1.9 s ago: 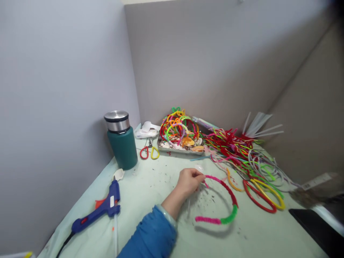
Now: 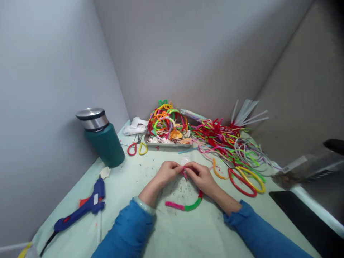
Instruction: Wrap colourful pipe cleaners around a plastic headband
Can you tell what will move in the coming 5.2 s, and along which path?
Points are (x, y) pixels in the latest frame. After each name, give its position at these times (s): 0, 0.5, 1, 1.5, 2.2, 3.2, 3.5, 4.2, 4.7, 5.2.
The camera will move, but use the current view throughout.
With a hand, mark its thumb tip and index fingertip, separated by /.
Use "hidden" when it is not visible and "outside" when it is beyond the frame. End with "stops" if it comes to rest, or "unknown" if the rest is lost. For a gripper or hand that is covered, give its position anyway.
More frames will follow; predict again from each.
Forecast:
left hand: (184, 168)/(182, 174) (186, 171)/(186, 173) (181, 170)/(181, 168) (184, 171)/(183, 170) (185, 166)/(182, 172) (182, 168)/(188, 167) (183, 168)/(186, 168) stops

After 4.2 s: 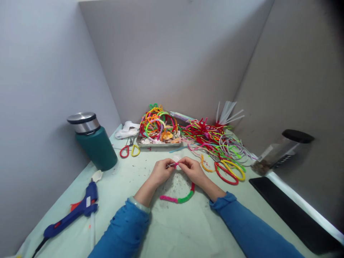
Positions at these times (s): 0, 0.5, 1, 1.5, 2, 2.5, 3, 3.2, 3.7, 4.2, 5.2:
left hand: (175, 168)/(176, 167) (174, 167)/(175, 167) (175, 167)/(176, 166) (175, 165)/(174, 169) (174, 164)/(172, 171) (173, 164)/(178, 160) (174, 163)/(178, 161) (173, 163)/(177, 163) (176, 163)/(175, 168) (175, 164)/(173, 170) (174, 166)/(175, 165)

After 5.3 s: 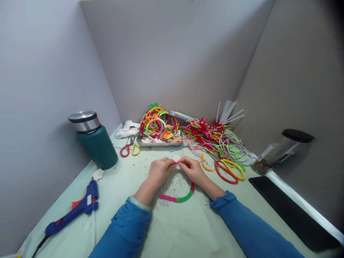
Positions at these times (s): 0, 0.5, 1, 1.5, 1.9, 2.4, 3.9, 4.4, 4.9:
headband wrapped in pink, red and green pipe cleaners: (192, 188) (193, 189) (193, 188) (192, 188) (192, 189) (189, 174) (192, 174) stops
left hand: (175, 165)/(175, 165) (175, 165)/(176, 164) (174, 165)/(176, 164) (173, 164)/(175, 166) (174, 165)/(176, 164) (166, 157)/(166, 162) (170, 156)/(170, 163) (169, 160)/(173, 158) (167, 161)/(169, 159)
right hand: (180, 164)/(178, 166) (180, 164)/(177, 166) (180, 164)/(178, 166) (180, 165)/(178, 166) (180, 165)/(178, 167) (181, 160)/(178, 159) (184, 157)/(182, 159) stops

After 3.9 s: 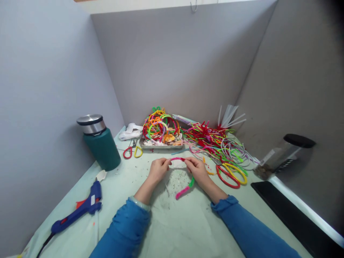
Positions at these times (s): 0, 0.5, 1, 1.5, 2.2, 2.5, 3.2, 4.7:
headband wrapped in pink, red and green pipe cleaners: (193, 177) (194, 178) (193, 179) (193, 179) (194, 179) (191, 164) (190, 168) (195, 182)
left hand: (171, 159)/(172, 166) (171, 163)/(174, 161) (169, 164)/(171, 162) (168, 164)/(170, 163) (168, 163)/(170, 163) (168, 159)/(168, 163) (166, 157)/(166, 162) (174, 166)/(174, 170)
right hand: (185, 160)/(183, 162) (186, 160)/(184, 162) (187, 160)/(185, 163) (187, 160)/(185, 164) (187, 161)/(185, 164) (190, 156)/(186, 163) (186, 159)/(184, 161) (201, 153)/(198, 154)

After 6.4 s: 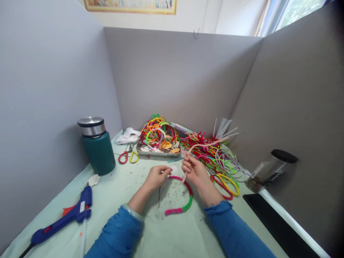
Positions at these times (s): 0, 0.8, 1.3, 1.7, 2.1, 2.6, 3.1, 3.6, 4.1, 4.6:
pale pink pipe cleaner: (196, 145) (191, 148) (190, 152) (192, 157) (194, 160) (191, 159) (170, 152) (151, 166) (148, 175) (148, 176)
left hand: (171, 169)/(173, 173) (178, 176)/(176, 180) (178, 175)/(176, 180) (180, 181)/(177, 184) (174, 175)/(171, 179) (166, 169)/(165, 171) (155, 156)/(149, 151) (171, 170)/(174, 168) (172, 169)/(172, 172) (173, 169)/(171, 172)
right hand: (187, 155)/(188, 156) (180, 162)/(178, 161) (178, 163)/(176, 163) (191, 156)/(189, 157) (204, 153)/(199, 155) (204, 154)/(201, 154) (191, 158)/(190, 158) (176, 165)/(174, 167) (177, 165)/(177, 170) (177, 165)/(177, 170)

